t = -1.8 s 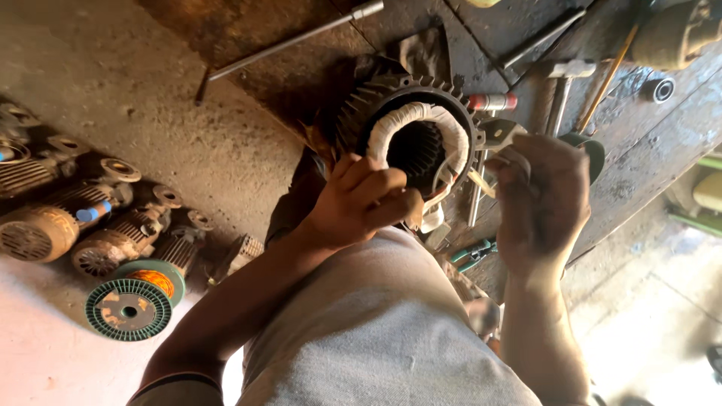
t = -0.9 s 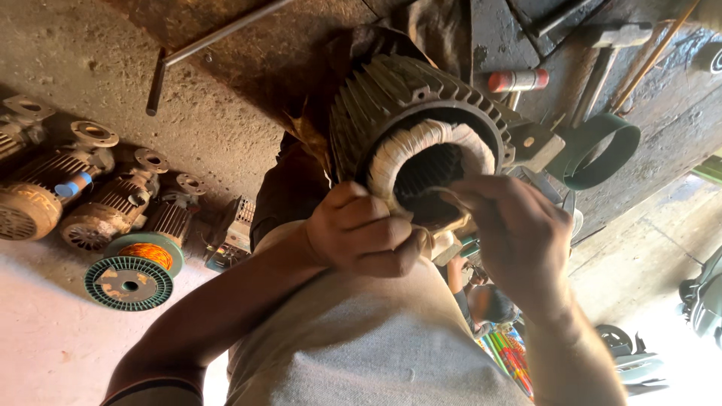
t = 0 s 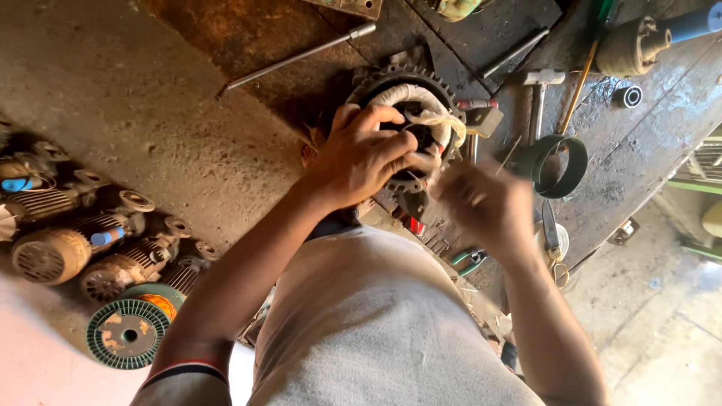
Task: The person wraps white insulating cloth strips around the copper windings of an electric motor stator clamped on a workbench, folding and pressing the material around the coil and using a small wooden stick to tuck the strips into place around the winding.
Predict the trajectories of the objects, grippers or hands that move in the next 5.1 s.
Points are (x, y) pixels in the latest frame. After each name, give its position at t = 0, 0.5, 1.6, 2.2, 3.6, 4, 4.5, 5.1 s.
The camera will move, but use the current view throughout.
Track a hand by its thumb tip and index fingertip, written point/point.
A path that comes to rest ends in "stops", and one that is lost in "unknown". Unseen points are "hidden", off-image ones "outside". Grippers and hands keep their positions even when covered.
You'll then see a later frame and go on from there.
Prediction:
motor stator with white-wrapped windings: (406, 113) (406, 113) (406, 113) (406, 113) (396, 126) (400, 127) (402, 132) (401, 137)
white cloth strip: (440, 124) (456, 171) (326, 255) (330, 271) (388, 207) (392, 210) (386, 217) (380, 219)
red-tipped mallet: (476, 105) (476, 105) (476, 105) (476, 105) (485, 111) (452, 257) (434, 193) (487, 133)
left hand: (415, 160)/(413, 148) (415, 159)/(408, 147) (417, 157)/(427, 142) (415, 183)/(415, 164) (339, 148)/(346, 187) (347, 154)/(350, 193) (355, 164)/(359, 195) (356, 171)/(353, 205)
right hand: (445, 178)/(445, 178) (419, 207)/(430, 197) outside/(250, 399) outside (486, 150)/(500, 127) (472, 246)/(477, 222) (458, 213)/(450, 201) (515, 216)/(500, 203)

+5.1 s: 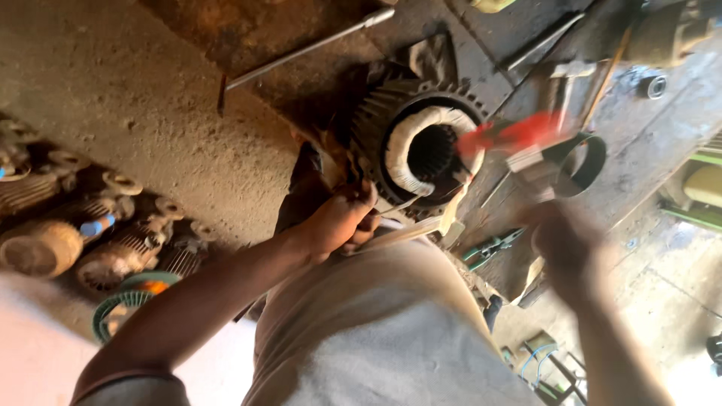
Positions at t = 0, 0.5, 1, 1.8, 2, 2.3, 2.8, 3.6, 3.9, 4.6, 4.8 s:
motor stator with white-wrapped windings: (423, 147) (423, 153) (419, 154) (418, 142) (422, 144) (433, 155) (440, 142) (441, 153) stops
white cloth strip: (400, 233) (399, 238) (403, 238) (392, 221) (401, 217) (390, 216) (378, 200) (409, 233) (402, 283) (420, 274) (419, 271)
red-tipped mallet: (510, 135) (446, 158) (481, 129) (511, 126) (510, 128) stops
left hand: (374, 182)/(371, 217) (372, 188)/(368, 221) (371, 191)/(370, 226) (363, 175)/(350, 161) (365, 171)/(339, 134) (377, 144)/(378, 105) (378, 123)/(389, 87) (369, 262)/(387, 256) (386, 250)/(406, 235) (395, 248)/(407, 238) (406, 228)/(415, 217)
right hand: (537, 228)/(522, 214) (513, 215)/(500, 174) (511, 212)/(489, 160) (530, 161)/(543, 139) (549, 122)/(536, 97) (530, 161)/(519, 151) (440, 220)/(470, 201) (432, 242)/(407, 240) (391, 331)/(384, 317) (420, 247)/(426, 238) (418, 242)/(428, 238)

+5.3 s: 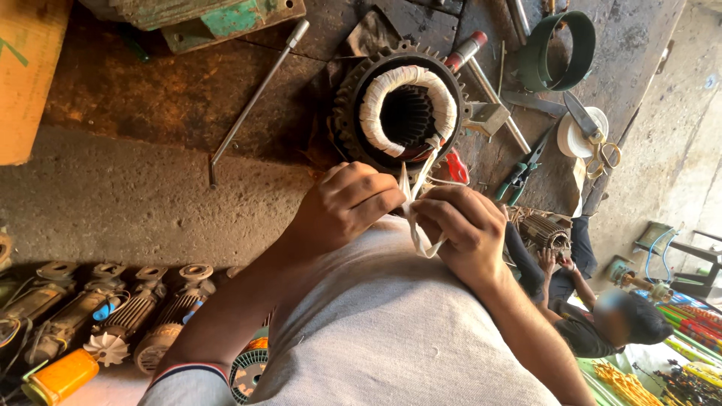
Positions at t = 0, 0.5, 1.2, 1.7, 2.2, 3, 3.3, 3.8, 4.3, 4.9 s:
white cloth strip: (415, 226) (432, 232) (443, 214) (408, 173) (425, 206) (470, 217) (475, 208) (450, 163) (445, 142) (442, 148)
thin curved wire needle: hidden hidden hidden hidden hidden hidden hidden hidden (442, 164) (428, 120)
left hand: (396, 204)/(403, 193) (408, 218)/(416, 210) (404, 180)/(414, 169) (399, 165)/(387, 151) (402, 159)/(402, 159) (402, 151)/(408, 150) (411, 153)/(416, 150) (414, 152)/(415, 151) (411, 160)/(416, 149) (421, 169)/(406, 162)
right hand: (413, 214)/(418, 203) (420, 201)/(414, 183) (438, 194)/(439, 184) (417, 164)/(428, 152) (446, 252)/(448, 233) (561, 282)/(571, 245) (576, 288)/(575, 249) (479, 130)/(483, 116) (437, 170)/(440, 154) (484, 135)/(476, 119)

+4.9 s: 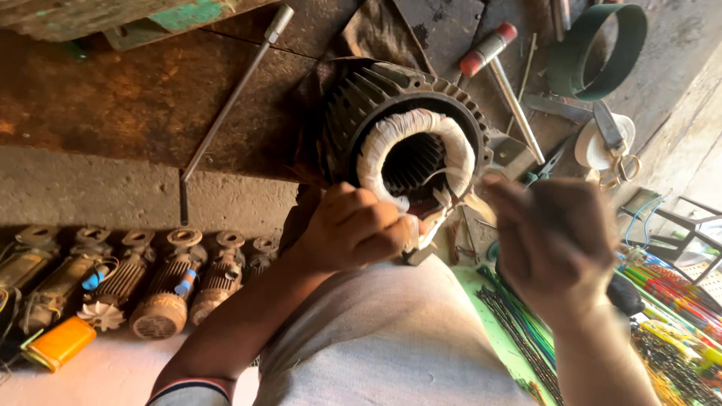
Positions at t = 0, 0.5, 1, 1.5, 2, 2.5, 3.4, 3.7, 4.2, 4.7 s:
white cloth strip: (451, 211) (436, 207) (418, 225) (426, 219) (417, 230) (420, 231) (448, 222) (459, 198) (441, 262) (393, 323)
thin curved wire needle: (438, 173) (426, 175) (417, 178) (414, 169) hidden hidden hidden hidden hidden hidden
left hand: (425, 227)/(407, 226) (415, 218)/(404, 225) (419, 221)/(403, 228) (419, 219)/(402, 229) (419, 226)/(400, 229) (415, 213)/(411, 205) (418, 201)/(420, 192) (422, 198)/(412, 200) (431, 193)/(427, 178) (420, 210)/(410, 204)
right hand: (503, 198)/(498, 187) (473, 196)/(457, 181) (438, 199)/(437, 187) (450, 172)/(445, 167) (429, 180)/(424, 174) (412, 193)/(404, 166) (435, 265)/(445, 263) (441, 242)/(439, 238) (436, 283)/(437, 267) outside

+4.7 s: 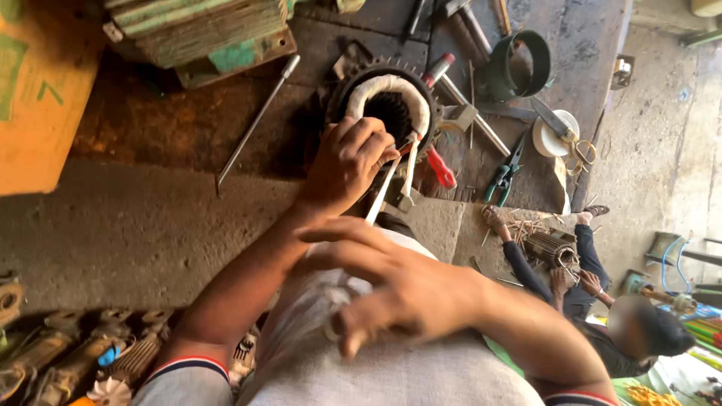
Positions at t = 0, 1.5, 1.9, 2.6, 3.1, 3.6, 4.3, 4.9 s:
motor stator with white-wrapped windings: (384, 111) (383, 119) (387, 119) (383, 125) (384, 126) (380, 123) (383, 119) (383, 117)
white cloth strip: (380, 197) (383, 210) (377, 218) (375, 188) (376, 189) (375, 185) (366, 173) (407, 193)
red-tipped mallet: (439, 70) (449, 70) (423, 147) (437, 106) (412, 130) (431, 94) (459, 94) (459, 94)
left hand: (398, 150)/(388, 143) (340, 156)/(357, 167) (347, 159)/(357, 175) (348, 168)/(357, 185) (349, 171)/(361, 186) (347, 166)/(358, 191) (336, 153)/(352, 172) (406, 223)/(412, 219)
right hand: (336, 361)/(336, 338) (485, 112)/(484, 94) (506, 198)/(487, 176) (513, 188)/(497, 153) (509, 183)/(494, 162) (520, 163)/(502, 128) (474, 149)/(468, 128) (460, 187)/(445, 185)

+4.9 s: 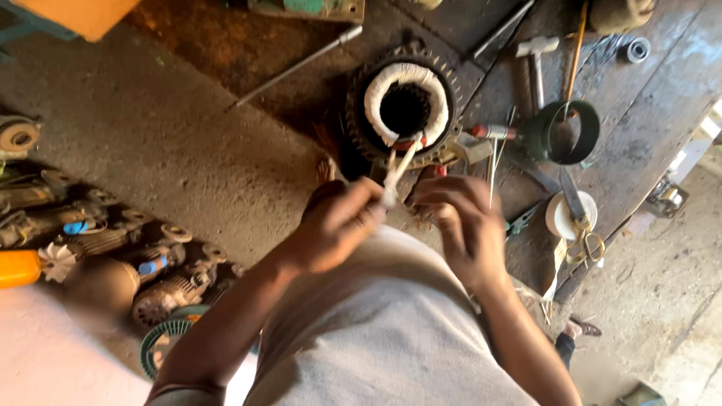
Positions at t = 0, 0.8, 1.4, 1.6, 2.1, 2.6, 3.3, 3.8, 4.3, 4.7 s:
white cloth strip: (390, 186) (395, 170) (411, 195) (403, 200) (407, 203) (419, 162) (470, 235) (492, 207) (538, 195) (489, 210)
left hand: (375, 213)/(383, 214) (398, 225)/(406, 216) (397, 173)/(393, 162) (388, 179)/(389, 170) (397, 170)/(400, 160) (395, 156)/(391, 144) (407, 148)/(406, 143) (408, 140)/(402, 138) stops
right hand: (440, 201)/(429, 196) (412, 202)/(407, 180) (409, 190)/(413, 177) (405, 187)/(402, 169) (402, 189)/(404, 176) (421, 152)/(424, 144) (519, 318)/(512, 307) (577, 276)/(597, 280) (688, 260)/(697, 251) (717, 224)/outside

